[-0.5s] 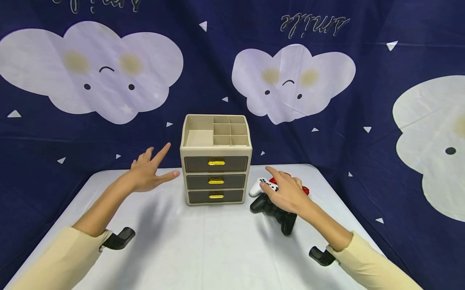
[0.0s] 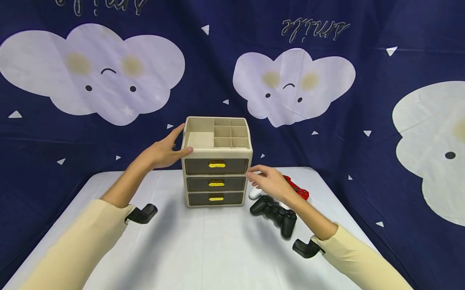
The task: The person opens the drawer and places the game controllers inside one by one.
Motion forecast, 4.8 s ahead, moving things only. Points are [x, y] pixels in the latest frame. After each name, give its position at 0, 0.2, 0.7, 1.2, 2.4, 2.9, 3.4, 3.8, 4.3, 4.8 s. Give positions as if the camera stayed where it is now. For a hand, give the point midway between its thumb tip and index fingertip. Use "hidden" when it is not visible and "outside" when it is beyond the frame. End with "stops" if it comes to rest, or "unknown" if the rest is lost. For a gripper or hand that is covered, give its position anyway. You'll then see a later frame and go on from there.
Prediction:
translucent gray drawer with gold handle: [217, 166] [217, 166] [217, 166] [216, 166] [216, 176] [217, 184] [216, 190] stops
right hand: [247, 174] [238, 171] [226, 168] [222, 167] [221, 178] [221, 190] [222, 199] [223, 203] [230, 206] [256, 178]

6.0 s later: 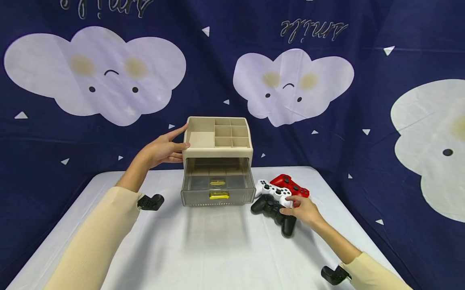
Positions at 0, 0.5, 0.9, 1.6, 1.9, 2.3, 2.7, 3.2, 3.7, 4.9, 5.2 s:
black game controller: [275, 211] [275, 210] [275, 210] [275, 210] [275, 211] [281, 198] [283, 184] [283, 165] [273, 153] [218, 160] [216, 167]
right hand: [284, 206] [283, 213] [281, 213] [281, 213] [282, 214] [288, 202] [290, 187] [291, 168] [281, 156] [226, 162] [224, 168]

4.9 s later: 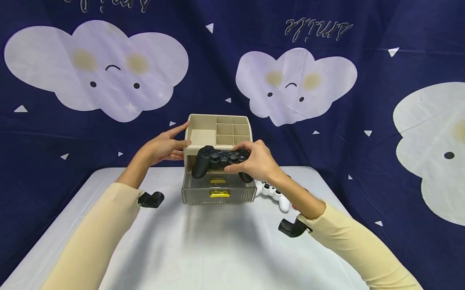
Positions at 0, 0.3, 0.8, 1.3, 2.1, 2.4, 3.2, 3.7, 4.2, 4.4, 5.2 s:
black game controller: [222, 160] [220, 166] [222, 172] [221, 172] [221, 174] [221, 175] [220, 176] [219, 177] [221, 173] stops
right hand: [228, 161] [226, 167] [224, 172] [224, 170] [225, 172] [225, 172] [225, 175] [225, 173] [233, 169] [237, 172] [245, 180]

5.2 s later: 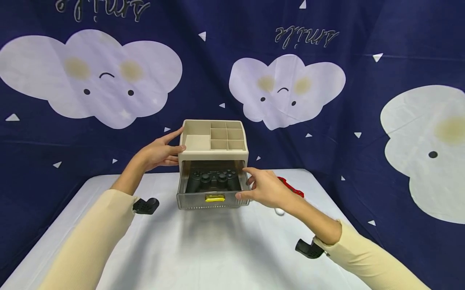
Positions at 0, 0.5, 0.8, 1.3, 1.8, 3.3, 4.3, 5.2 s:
translucent gray drawer with gold handle: [214, 193] [214, 193] [213, 187] [213, 184] [213, 180] [215, 174] [214, 172] [214, 168]
right hand: [240, 183] [240, 182] [239, 175] [238, 167] [238, 164] [240, 158] [240, 165] [240, 164]

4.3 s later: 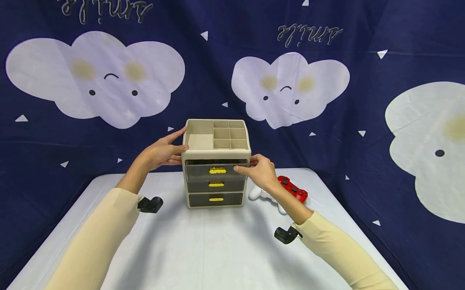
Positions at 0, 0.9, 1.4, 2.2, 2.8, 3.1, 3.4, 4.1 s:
right hand: [242, 165] [242, 163] [242, 164] [248, 179] [229, 187] [223, 187] stops

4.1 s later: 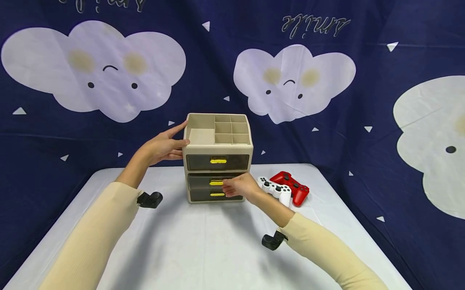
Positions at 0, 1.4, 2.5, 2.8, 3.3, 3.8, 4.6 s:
translucent gray drawer with gold handle: [217, 183] [216, 200] stops
right hand: [222, 185] [224, 211] [225, 216] [230, 204] [253, 178] [271, 175] [283, 182]

